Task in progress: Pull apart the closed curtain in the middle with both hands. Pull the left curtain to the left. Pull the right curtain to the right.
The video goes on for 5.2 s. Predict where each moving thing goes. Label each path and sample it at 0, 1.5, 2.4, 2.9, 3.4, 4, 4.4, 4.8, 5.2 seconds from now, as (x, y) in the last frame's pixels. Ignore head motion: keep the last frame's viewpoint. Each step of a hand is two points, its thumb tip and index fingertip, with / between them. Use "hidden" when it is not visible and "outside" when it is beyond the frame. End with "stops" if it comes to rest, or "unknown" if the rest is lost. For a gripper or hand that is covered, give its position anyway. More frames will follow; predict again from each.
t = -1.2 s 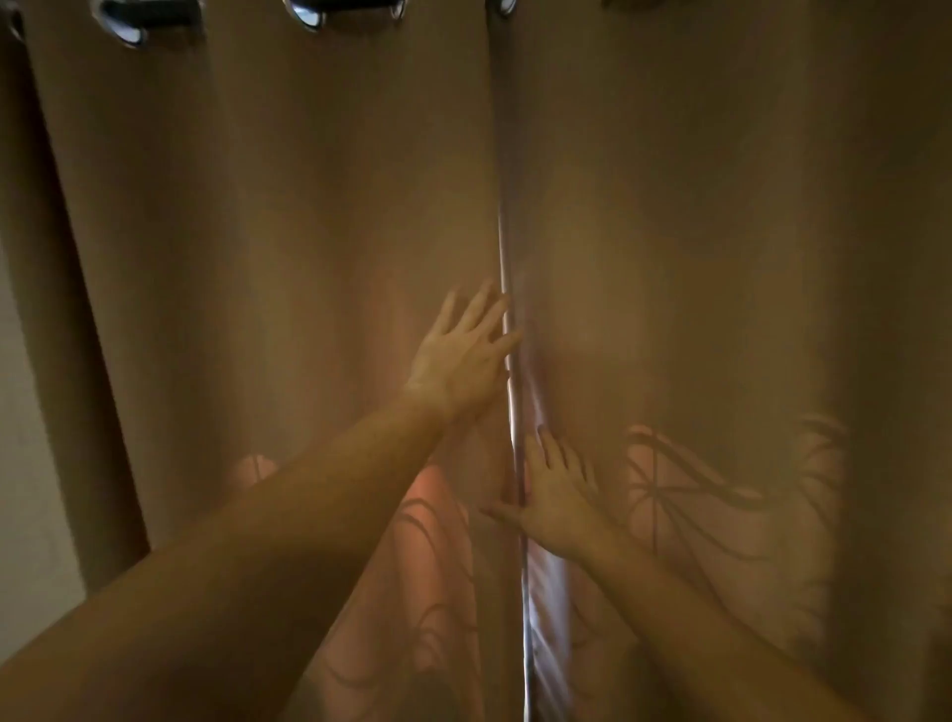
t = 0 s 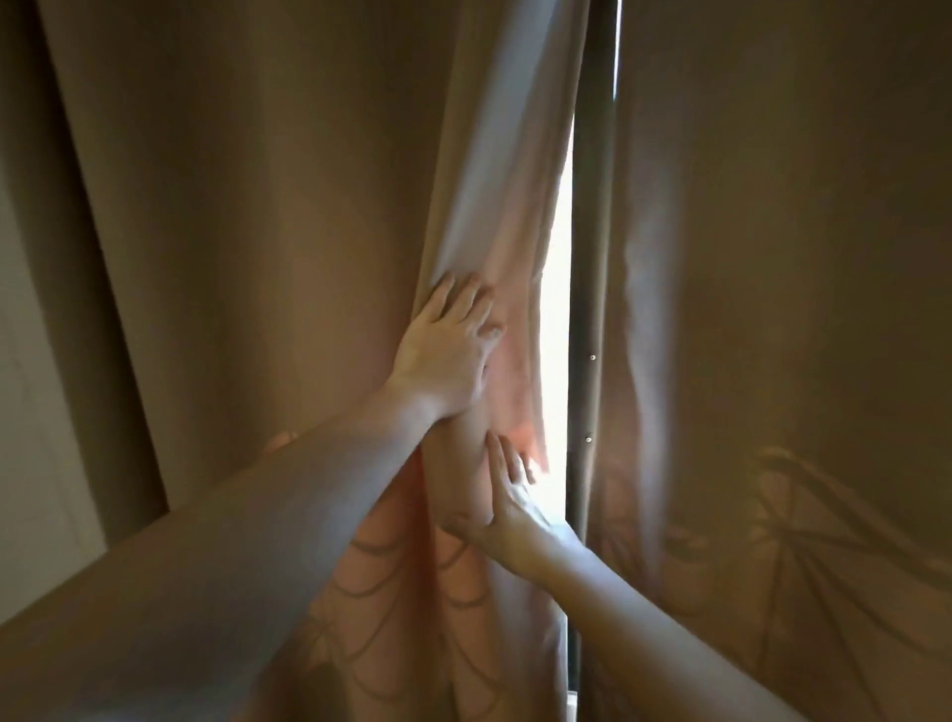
brown curtain panel: (357, 342) (108, 343) (112, 374) (141, 353) (157, 374) (224, 379) (224, 379) (224, 379) hidden
brown curtain panel: (773, 357) (773, 357) (773, 357) (773, 357) (773, 357) (773, 357) (899, 388) outside outside
left hand: (490, 357)/(501, 319) (134, 342)/(150, 316) (117, 351)/(130, 322) (189, 365)/(204, 332) (306, 364)/(319, 323) (505, 368)/(514, 316) (624, 351)/(634, 289) (736, 325)/(757, 253) (792, 316)/(823, 247)
right hand: (442, 516)/(497, 428) (63, 495)/(152, 408) (54, 504)/(131, 422) (138, 512)/(206, 433) (281, 521)/(328, 435) (477, 522)/(512, 435) (574, 522)/(600, 434) (636, 510)/(667, 427) (696, 484)/(737, 413)

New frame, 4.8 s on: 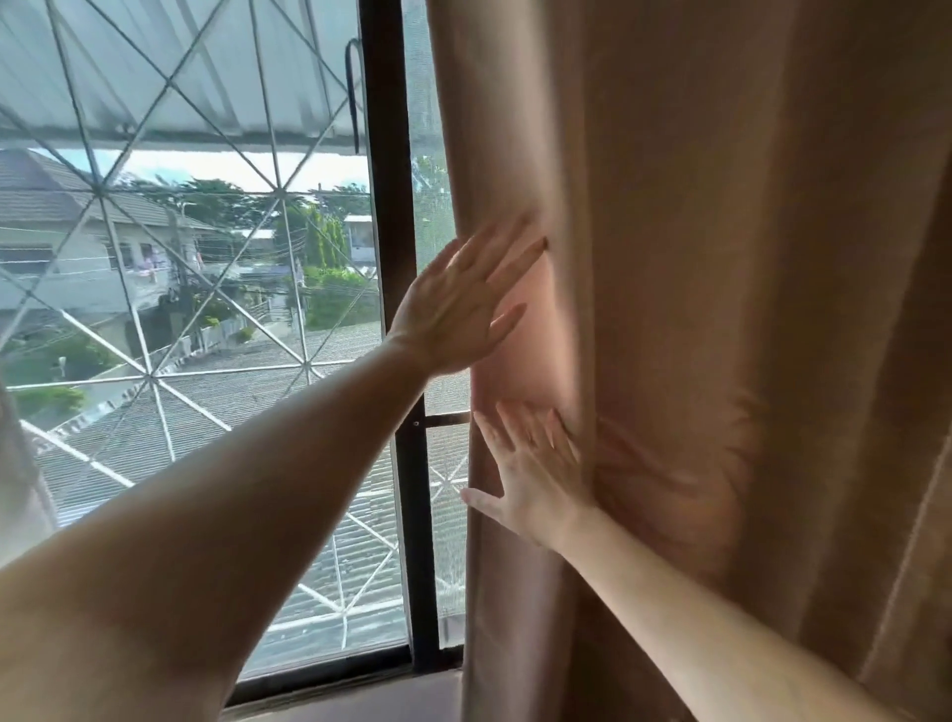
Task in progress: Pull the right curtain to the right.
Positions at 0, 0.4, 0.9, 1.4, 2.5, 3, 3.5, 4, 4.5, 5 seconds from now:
brown curtain panel: (707, 357) (729, 357) (799, 350) (877, 331) outside outside outside outside outside outside
left hand: (525, 301)/(536, 235) (569, 292)/(586, 232) (649, 290)/(666, 230) (735, 289)/(742, 232) (864, 276)/(880, 221) (914, 271)/(927, 221) outside outside (925, 274)/(934, 231) (871, 311)/(888, 268)
right hand: (458, 486)/(481, 402) (510, 451)/(539, 382) (585, 440)/(615, 382) (675, 432)/(695, 372) (799, 408)/(825, 368) (854, 401)/(876, 363) (889, 401)/(915, 359) (902, 398)/(930, 356) (858, 409)/(887, 370) (806, 441)/(831, 406)

